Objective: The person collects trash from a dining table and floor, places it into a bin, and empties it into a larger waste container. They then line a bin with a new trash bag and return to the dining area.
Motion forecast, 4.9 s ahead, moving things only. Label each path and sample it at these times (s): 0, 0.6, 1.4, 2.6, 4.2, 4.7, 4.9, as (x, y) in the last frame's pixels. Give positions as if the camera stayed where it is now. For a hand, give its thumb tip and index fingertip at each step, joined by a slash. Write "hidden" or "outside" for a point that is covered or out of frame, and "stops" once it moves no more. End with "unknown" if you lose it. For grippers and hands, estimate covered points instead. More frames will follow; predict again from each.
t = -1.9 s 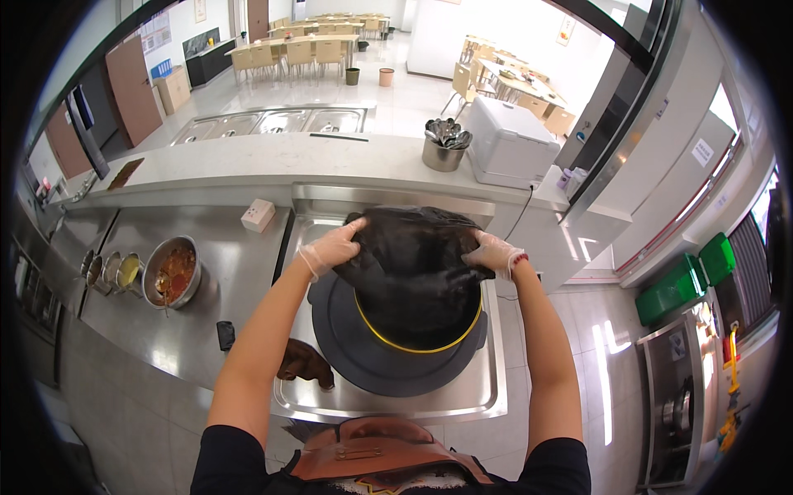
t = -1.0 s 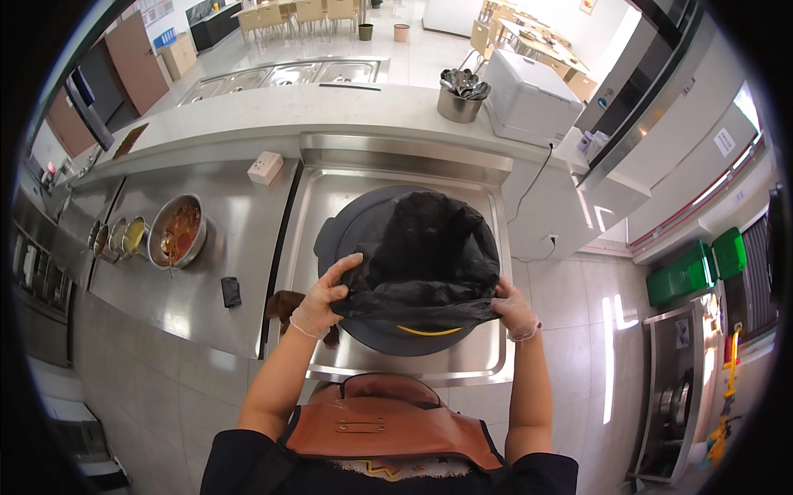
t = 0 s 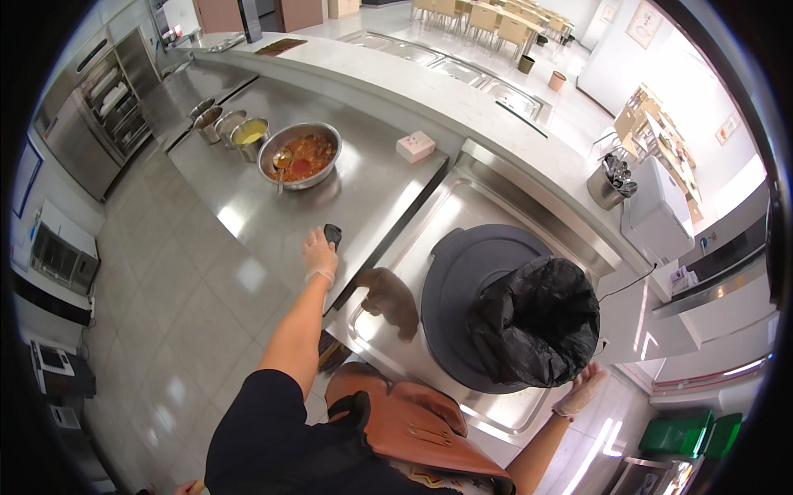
black waste bin with yellow rim: (538, 322) (575, 395) outside (692, 419) (704, 268) (686, 217) (664, 199)
black bin liner: (538, 322) (563, 399) outside (672, 424) (686, 274) (671, 225) (651, 205)
small roll of black trash bags: (332, 235) (458, 254) (619, 460) (704, 392) (709, 268) (690, 212) hidden
left hand: (332, 245)/(319, 229) (433, 263)/(448, 248) (588, 455)/(579, 459) (684, 395)/(682, 395) (696, 273)/(693, 275) (679, 222)/(677, 223) (667, 203)/(666, 204)
right hand: (600, 370)/(595, 362) (592, 434)/(593, 430) outside (684, 438)/(683, 439) (705, 274)/(705, 274) (694, 221)/(690, 221) (684, 198)/(681, 199)

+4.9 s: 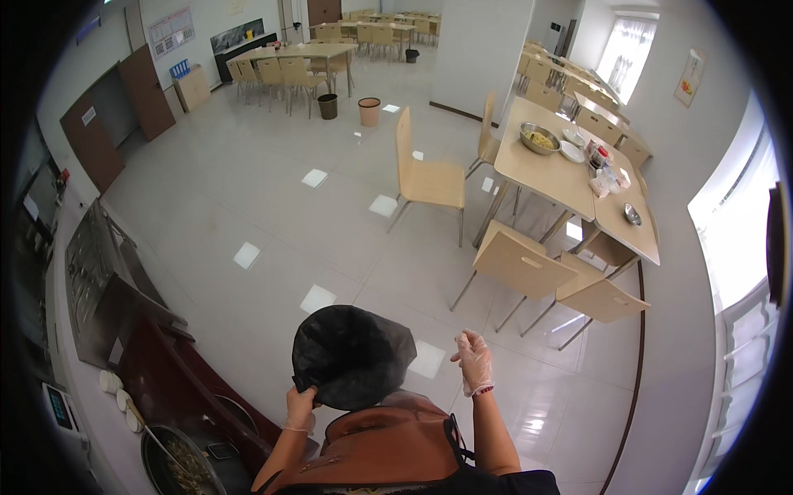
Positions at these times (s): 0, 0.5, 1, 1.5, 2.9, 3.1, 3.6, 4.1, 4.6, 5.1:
black waste bin with yellow rim: (351, 356) (270, 270) (295, 162) (322, 132) (414, 97) (411, 94) (391, 78) (401, 77) (371, 98) (361, 104)
black bin liner: (351, 356) (270, 270) (295, 162) (322, 132) (414, 97) (411, 94) (391, 78) (401, 77) (371, 98) (361, 104)
small roll of black trash bags: hidden hidden hidden hidden hidden hidden hidden (363, 82) (382, 85) (385, 88)
light wooden chair: (425, 176) (425, 176) (425, 176) (436, 167) (481, 143) (477, 103) hidden hidden hidden hidden
left hand: (315, 386)/(318, 385) (262, 299)/(263, 299) (277, 169)/(278, 170) (308, 130)/(308, 132) (399, 89)/(399, 91) (397, 90)/(396, 92) (381, 79)/(380, 81) (365, 80)/(367, 83) (384, 84)/(385, 85) (386, 87)/(385, 89)
right hand: (461, 338)/(463, 334) (381, 199)/(387, 198) (394, 139)/(409, 140) (409, 157)/(410, 161) (488, 149)/(497, 150) (467, 105)/(471, 103) (403, 86)/(404, 89) (410, 82)/(410, 84) (383, 101)/(383, 101) (370, 109)/(370, 108)

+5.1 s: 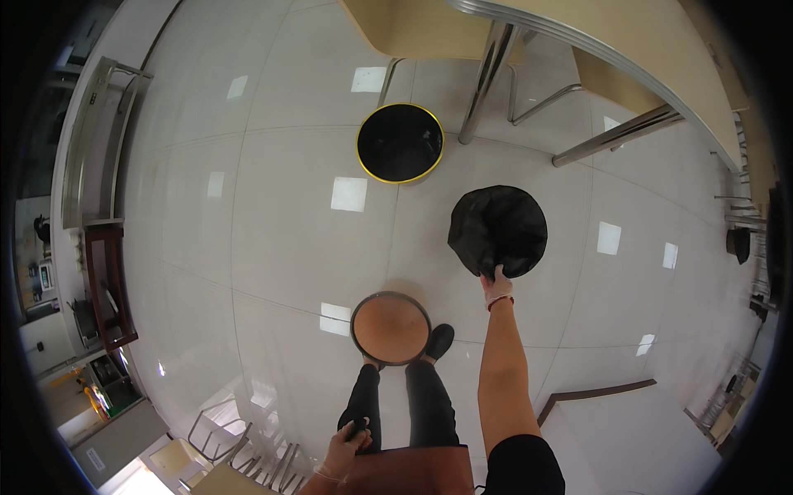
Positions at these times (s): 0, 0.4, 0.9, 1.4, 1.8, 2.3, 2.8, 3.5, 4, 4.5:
black waste bin with yellow rim: (498, 231) (485, 271) stops
black bin liner: (498, 231) (485, 271) stops
small roll of black trash bags: (354, 429) (351, 370) (284, 428) outside hidden hidden hidden hidden hidden hidden
black plastic trash bag: hidden hidden hidden (116, 430) (135, 412) hidden hidden hidden hidden hidden
left hand: (364, 432)/(367, 423) (353, 371)/(358, 372) (202, 407)/(206, 396) (65, 341)/(68, 330) (103, 321)/(112, 312) unknown
right hand: (480, 274)/(497, 264) (388, 355)/(384, 346) (359, 434)/(354, 412) outside unknown

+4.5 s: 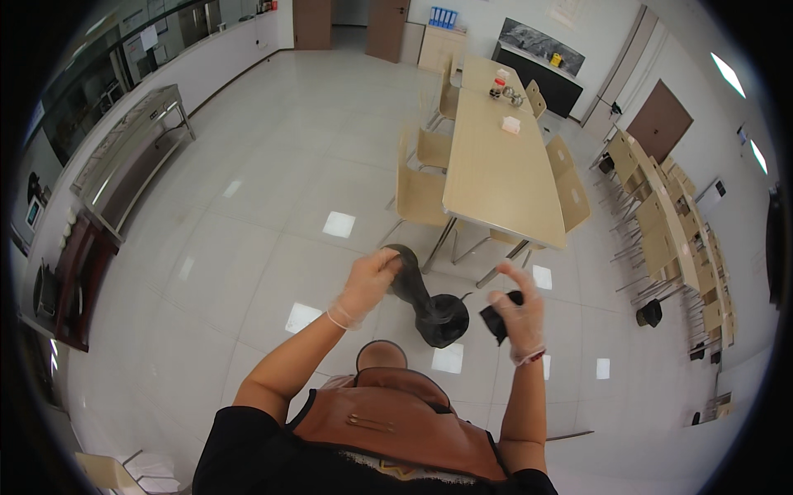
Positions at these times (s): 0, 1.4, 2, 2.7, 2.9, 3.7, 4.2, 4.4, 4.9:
small roll of black trash bags: (501, 317) (449, 348) (445, 357) (451, 358) (454, 357) (456, 346) (469, 352) (429, 340) (410, 321)
black plastic trash bag: (411, 285) (433, 317) (431, 332) (437, 337) (438, 335) (442, 329) (420, 299) (424, 294) (398, 296)
left hand: (399, 264)/(405, 263) (427, 307)/(420, 306) (428, 316)/(429, 320) (437, 321)/(437, 325) (437, 320)/(438, 323) (447, 306)/(445, 310) (406, 268)/(406, 266) (423, 277)/(420, 274) (396, 297)/(401, 289)
right hand: (491, 296)/(505, 267) (444, 318)/(448, 308) (442, 321)/(444, 317) (449, 327)/(451, 319) (450, 326)/(452, 320) (461, 315)/(464, 312) (473, 331)/(476, 321) (418, 306)/(421, 303) (408, 298)/(423, 307)

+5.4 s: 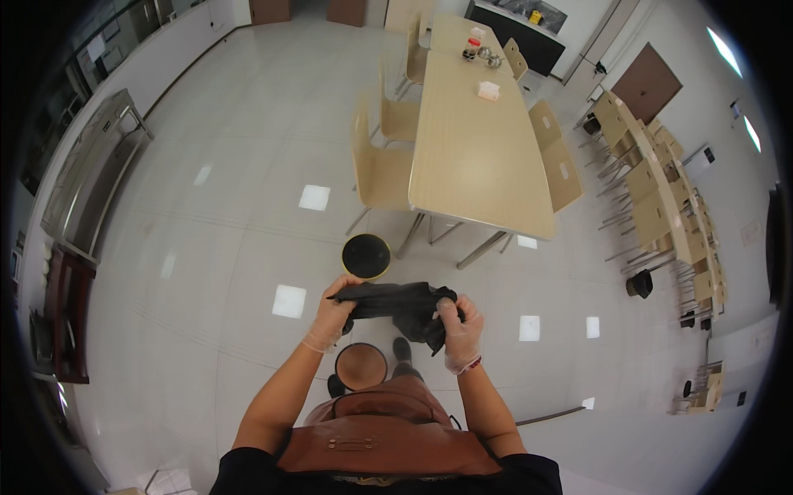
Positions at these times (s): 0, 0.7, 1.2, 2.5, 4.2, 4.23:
small roll of black trash bags: (437, 332) (457, 246) hidden (478, 196) stops
black plastic trash bag: (390, 299) (393, 259) (386, 288) (403, 377) (347, 340) (345, 337)
left hand: (360, 299)/(361, 287) (318, 346)/(319, 338) (341, 341)/(336, 332) (288, 395)/(284, 381) (370, 364)/(364, 329) (363, 362)/(362, 325)
right hand: (443, 301)/(441, 311) (451, 227)/(449, 238) (447, 189)/(460, 172) (433, 330)/(432, 336) (374, 370)/(362, 331) (370, 372)/(358, 330)

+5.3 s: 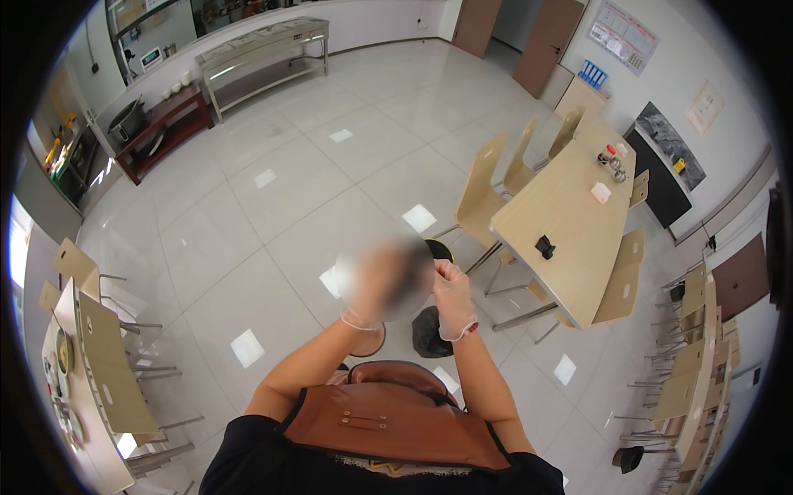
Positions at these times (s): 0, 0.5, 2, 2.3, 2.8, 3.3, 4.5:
black plastic trash bag: (410, 272) (410, 286) (447, 297) (430, 314) (404, 290) (371, 317) (389, 297)
left hand: (412, 263)/(412, 257) (380, 280)/(384, 275) (411, 317)/(422, 292) (401, 295)/(404, 294) (373, 271)/(380, 273) (347, 301)/(349, 292) (358, 328)/(359, 316)
right hand: (428, 267)/(423, 268) (467, 259)/(462, 258) (473, 253)/(470, 251) (493, 259)/(492, 253) (427, 298)/(450, 288) (383, 319)/(386, 314) (424, 324)/(426, 307)

